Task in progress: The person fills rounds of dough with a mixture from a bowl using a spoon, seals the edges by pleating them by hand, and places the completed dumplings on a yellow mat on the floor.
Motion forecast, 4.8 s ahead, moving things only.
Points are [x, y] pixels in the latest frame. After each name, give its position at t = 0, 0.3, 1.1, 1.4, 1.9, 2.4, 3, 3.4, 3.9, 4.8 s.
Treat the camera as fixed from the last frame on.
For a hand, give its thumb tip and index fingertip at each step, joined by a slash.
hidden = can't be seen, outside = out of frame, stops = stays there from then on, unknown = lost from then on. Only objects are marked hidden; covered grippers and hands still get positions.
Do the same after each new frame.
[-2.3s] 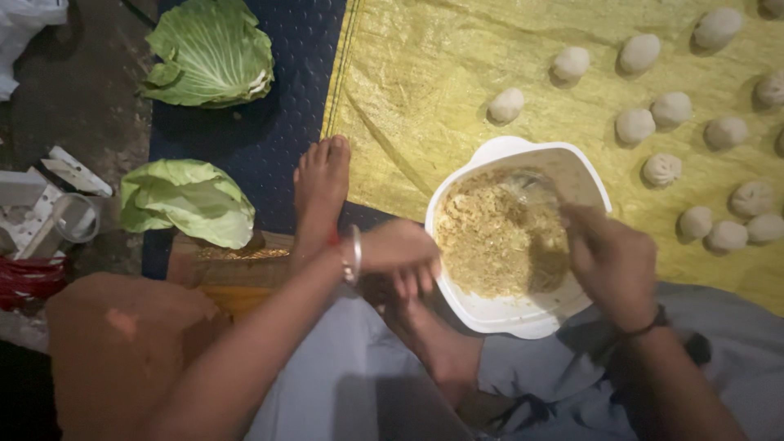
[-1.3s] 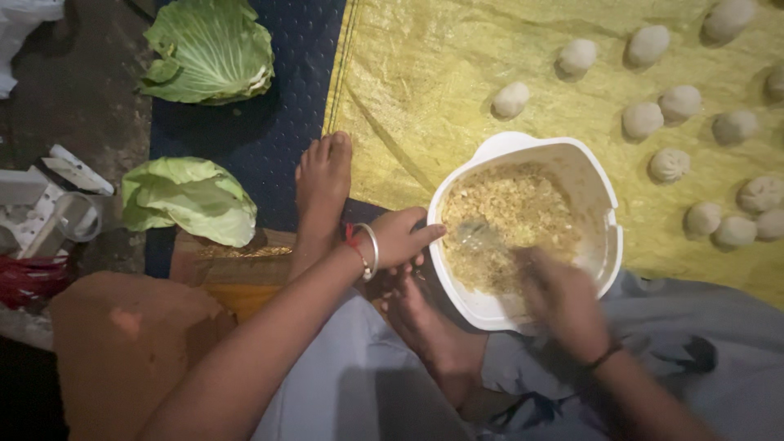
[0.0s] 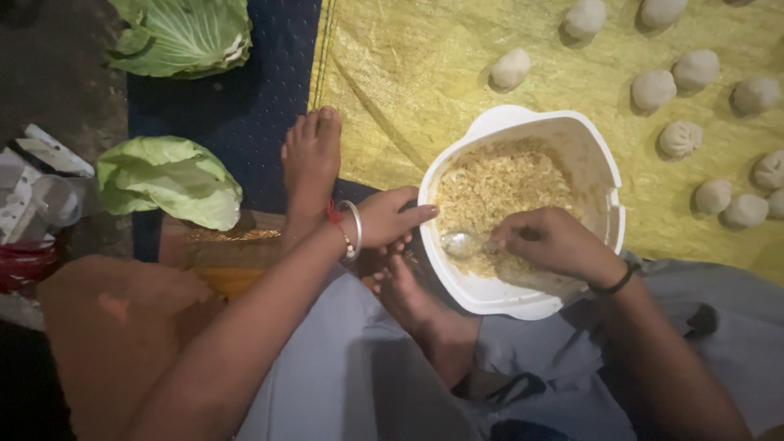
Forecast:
metal spoon: [485, 245] [523, 256] [493, 248] [485, 234] [483, 212] [532, 186] [481, 208] [546, 190] [540, 179] [515, 200]
left hand: [436, 212]/[424, 215] [436, 213]/[426, 216] [436, 213]/[424, 216] [436, 214]/[425, 216] [435, 214]/[424, 218] [435, 211]/[426, 216] [435, 216]/[426, 220] [432, 217]/[420, 210] [441, 159]/[443, 136] [435, 177]/[422, 160]
right hand: [506, 246]/[497, 242] [542, 259]/[531, 245] [516, 254]/[505, 243] [506, 242]/[497, 228] [496, 222]/[494, 212] [553, 209]/[536, 207] [499, 223]/[497, 208] [559, 203]/[558, 193] [562, 192]/[551, 172] [544, 224]/[533, 203]

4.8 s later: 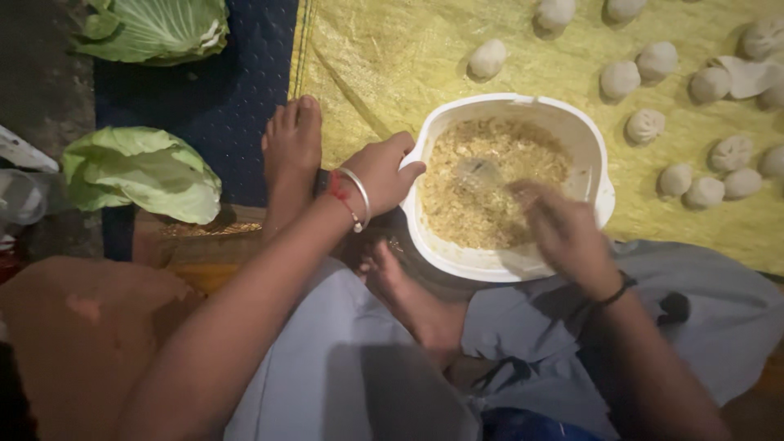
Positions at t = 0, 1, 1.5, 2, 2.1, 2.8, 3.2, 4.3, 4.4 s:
white plastic bowl of filling: [507, 187] [512, 183] [521, 180] [531, 179] [531, 177] [528, 176] [529, 183] [511, 179] [511, 179]
metal spoon: [501, 187] [495, 216] [565, 162] [618, 195] stops
round dough wrapper: [745, 76] [745, 76] [745, 76] [745, 76] [745, 76] [751, 63] [764, 62] [494, 165] [501, 162]
left hand: [422, 166]/[408, 149] [421, 168]/[406, 159] [423, 169]/[406, 164] [427, 165]/[396, 177] [427, 165]/[396, 177] [428, 164]/[407, 167] [432, 168]/[407, 174] [490, 119]/[501, 120] [487, 121]/[498, 121]
right hand: [530, 210]/[519, 189] [526, 219]/[516, 197] [572, 200]/[567, 178] [692, 166]/[689, 171] [778, 147]/[761, 160] [765, 105]/[767, 99] [768, 91]/[775, 80] [533, 165]/[518, 154] [536, 158]/[522, 143]

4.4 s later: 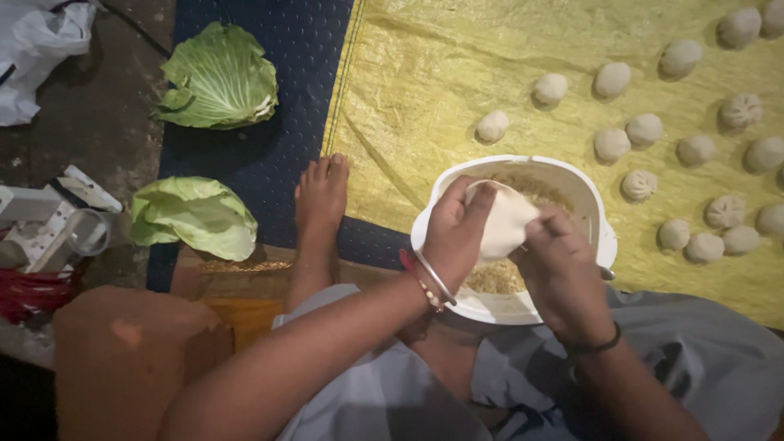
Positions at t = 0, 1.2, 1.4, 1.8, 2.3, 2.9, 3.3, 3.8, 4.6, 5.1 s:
metal spoon: [605, 272] [605, 272] [605, 272] [605, 272] [535, 258] [516, 278] [510, 285] [526, 291] [567, 266] [537, 237]
round dough wrapper: [503, 222] [550, 228] [545, 210] [466, 204] [455, 163] [467, 197] [457, 195] [467, 177] [489, 239] [505, 241]
left hand: [491, 191]/[501, 190] [504, 215]/[506, 218] [462, 183]/[489, 193] [453, 186]/[472, 183] [404, 154]/[453, 132] [431, 175]/[466, 167] [421, 173]/[458, 166] [434, 170]/[473, 161] [478, 213]/[498, 210] [477, 203]/[509, 202]
right hand: [534, 223]/[522, 210] [601, 214]/[572, 200] [548, 216]/[543, 203] [493, 311]/[478, 265] [565, 271]/[557, 266] [547, 311]/[532, 274] [527, 314]/[522, 299] [544, 300]/[539, 289] [599, 296]/[593, 278] [560, 298]/[557, 253]

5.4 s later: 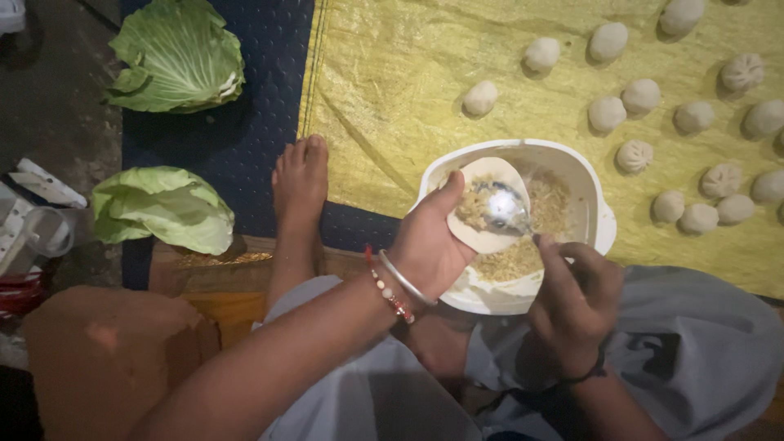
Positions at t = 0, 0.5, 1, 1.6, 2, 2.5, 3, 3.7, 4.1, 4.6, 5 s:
metal spoon: [524, 225] [516, 230] [533, 262] [513, 280] [533, 274] [518, 260] [500, 289] hidden hidden hidden hidden
round dough wrapper: [486, 206] [482, 201] [453, 203] [454, 203] [448, 203] [476, 216] [450, 210] [462, 232] [467, 239] [467, 245] [468, 246]
left hand: [453, 172]/[488, 169] [451, 170]/[490, 165] [453, 184]/[465, 175] [455, 192]/[465, 176] [436, 178]/[458, 174] [458, 190]/[485, 189] [440, 183]/[464, 185] [464, 205]/[483, 207] [474, 215]/[491, 221] [483, 229]/[493, 228] [486, 232]/[491, 226]
right hand: [550, 285]/[549, 244] [541, 288]/[538, 245] [573, 301]/[556, 264] [546, 323]/[531, 287] [572, 305]/[556, 282] [552, 309]/[546, 273] [537, 331]/[520, 283] [514, 243]/[510, 212] [501, 244]/[502, 222] [495, 248]/[499, 231] [498, 250]/[503, 237]

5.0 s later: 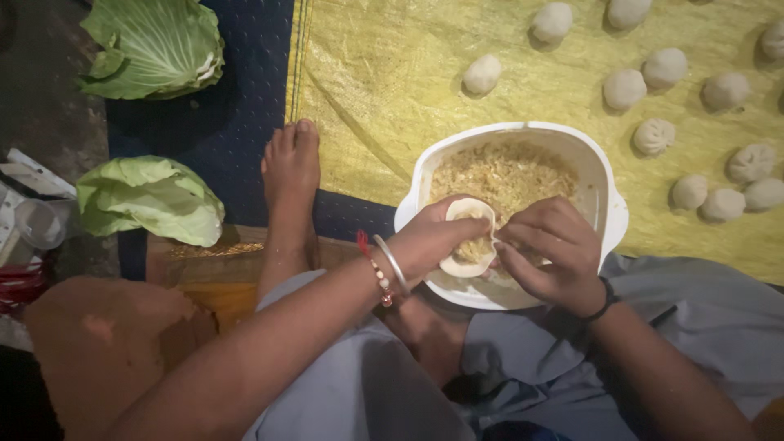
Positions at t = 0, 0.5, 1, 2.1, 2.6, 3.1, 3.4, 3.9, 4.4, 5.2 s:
round dough wrapper: [468, 238] [474, 239] [483, 228] [482, 223] [487, 215] [491, 214] [506, 208] [512, 216] [515, 221] [501, 221]
left hand: [488, 222]/[495, 215] [494, 227]/[502, 223] [490, 216]/[497, 205] [487, 216]/[493, 200] [487, 214]/[492, 192] [496, 221]/[497, 189] [497, 201]/[510, 183] [496, 212]/[516, 190] [500, 219]/[518, 190] [483, 219]/[474, 218]
right hand: [500, 243]/[505, 230] [511, 236]/[514, 219] [518, 228]/[528, 210] [509, 233]/[514, 220] [514, 231]/[513, 219] [525, 227]/[526, 215] [533, 222]/[539, 208] [527, 224]/[534, 205] [520, 229]/[528, 214] [516, 240]/[520, 227]

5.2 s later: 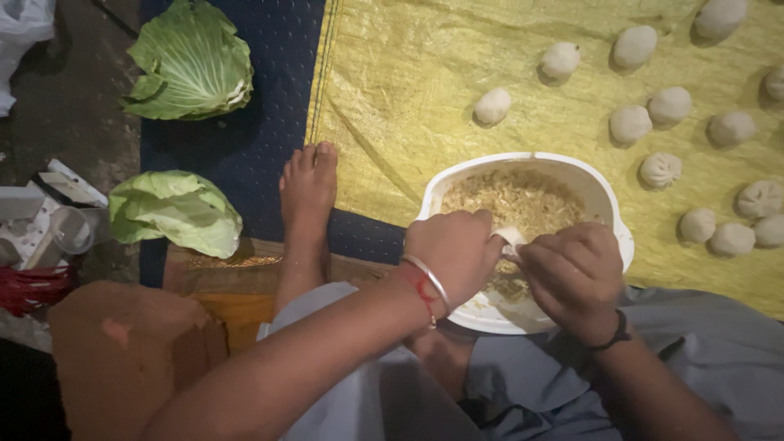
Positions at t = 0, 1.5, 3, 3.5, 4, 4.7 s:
round dough wrapper: [508, 243] [525, 252] [524, 270] [518, 259] [524, 260] [509, 262]
left hand: [491, 240]/[482, 239] [514, 236]/[527, 237] [545, 250]/[547, 245] [531, 220]/[558, 243] [533, 211]/[556, 256] [529, 231]/[540, 241]
right hand: [522, 261]/[526, 248] [525, 272]/[545, 256] [501, 295]/[527, 281] [515, 276]/[531, 267] [527, 274]/[550, 256] [607, 229]/[587, 249]

